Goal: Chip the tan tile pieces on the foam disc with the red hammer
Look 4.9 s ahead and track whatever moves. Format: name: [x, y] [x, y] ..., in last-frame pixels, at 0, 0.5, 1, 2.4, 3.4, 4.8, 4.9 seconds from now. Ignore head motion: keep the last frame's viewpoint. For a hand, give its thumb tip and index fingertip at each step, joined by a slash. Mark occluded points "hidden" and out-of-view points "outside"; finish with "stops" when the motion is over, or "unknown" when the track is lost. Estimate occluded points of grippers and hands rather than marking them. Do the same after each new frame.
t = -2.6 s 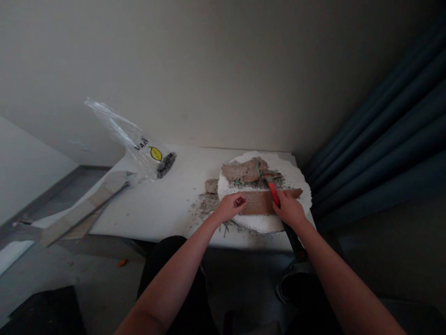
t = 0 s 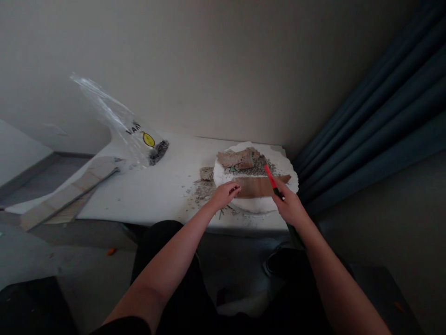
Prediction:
red and black hammer: [276, 190] [265, 209] [266, 212] [263, 214] [260, 215] [270, 205] [270, 205]
left hand: [240, 189]/[239, 192] [240, 190]/[240, 192] [240, 190]/[238, 192] [240, 191]/[238, 193] [240, 200]/[236, 178] [234, 190]/[233, 188] [239, 190]/[238, 188]
right hand: [275, 195]/[273, 178] [264, 218]/[261, 196] [263, 220]/[260, 199] [261, 222]/[258, 201] [258, 223]/[255, 204] [267, 210]/[266, 195] unknown

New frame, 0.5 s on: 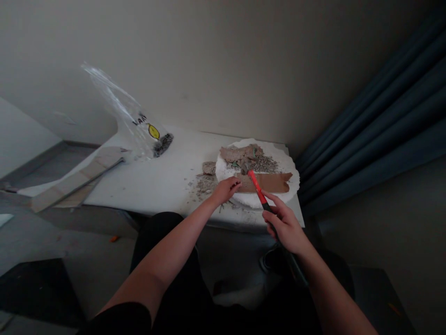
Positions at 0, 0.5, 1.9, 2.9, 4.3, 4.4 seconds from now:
left hand: [241, 186]/[240, 188] [241, 186]/[239, 188] [241, 187]/[239, 189] [241, 196]/[237, 175] [234, 185]/[233, 184] [239, 186]/[239, 184]
right hand: [263, 212]/[261, 192] [262, 214]/[260, 195] [260, 217]/[258, 196] [257, 218]/[255, 199] [266, 207]/[266, 192] unknown

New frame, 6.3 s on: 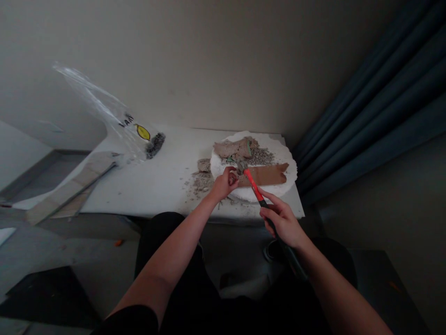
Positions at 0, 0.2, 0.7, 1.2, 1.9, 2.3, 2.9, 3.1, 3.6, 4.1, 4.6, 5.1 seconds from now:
left hand: [237, 184]/[236, 172] [237, 184]/[237, 173] [237, 184]/[235, 171] [227, 182]/[228, 168] [221, 178]/[223, 168] [210, 194]/[210, 191] [209, 194]/[209, 191] [211, 182]/[211, 181] [232, 179]/[231, 178] [240, 179]/[239, 179] stops

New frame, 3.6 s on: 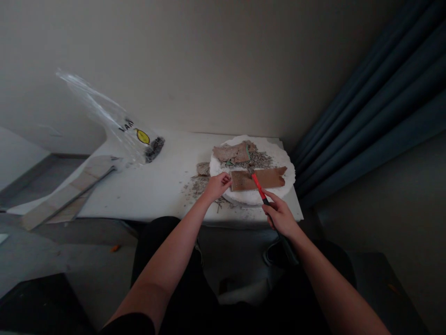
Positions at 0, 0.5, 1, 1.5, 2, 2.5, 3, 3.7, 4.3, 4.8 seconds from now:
red and black hammer: [266, 200] [265, 200] [265, 200] [265, 201] [267, 202] [259, 207] [261, 206] [259, 209] [264, 202] [265, 200]
left hand: [231, 182]/[231, 181] [239, 182]/[238, 181] [239, 183]/[239, 181] [239, 183]/[239, 182] [239, 184]/[236, 173] [239, 185]/[235, 174] [239, 186]/[236, 173] [223, 180]/[223, 168] [215, 204]/[215, 204] [217, 203]/[219, 205]
right hand: [262, 206]/[260, 189] [262, 206]/[260, 189] [262, 206]/[260, 189] [262, 206]/[260, 190] [264, 209]/[261, 188] [258, 214]/[254, 193] [259, 212]/[256, 192] [257, 214]/[254, 196] [261, 207]/[259, 190] [263, 206]/[262, 188]

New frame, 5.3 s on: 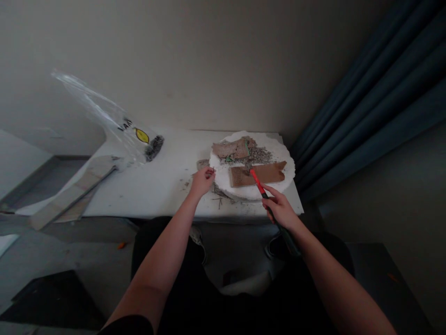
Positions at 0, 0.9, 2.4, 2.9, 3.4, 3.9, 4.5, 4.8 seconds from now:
red and black hammer: [264, 195] [265, 196] [261, 200] [261, 201] [260, 201] [274, 193] stops
left hand: [214, 176]/[215, 174] [240, 179]/[239, 180] [241, 181]/[239, 182] [230, 177]/[231, 169] [209, 180]/[211, 175] [214, 200]/[215, 201] [232, 178]/[233, 178] [242, 179]/[242, 179]
right hand: [262, 200]/[260, 183] [262, 201]/[259, 184] [260, 206]/[256, 187] [259, 207]/[255, 188] [256, 208]/[254, 190] [270, 197]/[271, 180] [268, 197]/[267, 180] [269, 196]/[267, 181]

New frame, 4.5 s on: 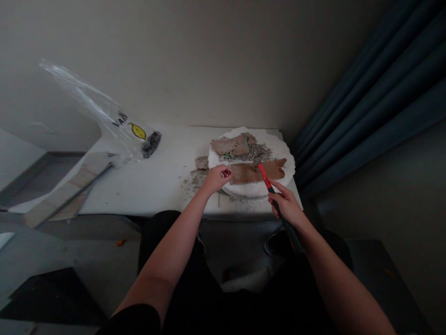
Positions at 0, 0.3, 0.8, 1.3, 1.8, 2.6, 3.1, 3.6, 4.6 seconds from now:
red and black hammer: [271, 190] [272, 190] [271, 191] [273, 192] [265, 196] [266, 197] [264, 197] stops
left hand: [231, 175]/[232, 175] [241, 176]/[242, 176] [241, 176]/[242, 176] [241, 177]/[240, 168] [242, 179]/[240, 168] stops
right hand: [268, 194]/[267, 178] [269, 194]/[267, 178] [268, 194]/[266, 178] [270, 197]/[268, 177] [264, 200]/[261, 181] [263, 203]/[260, 183] [264, 203]/[259, 183] [262, 203]/[259, 184] [260, 204]/[258, 185]

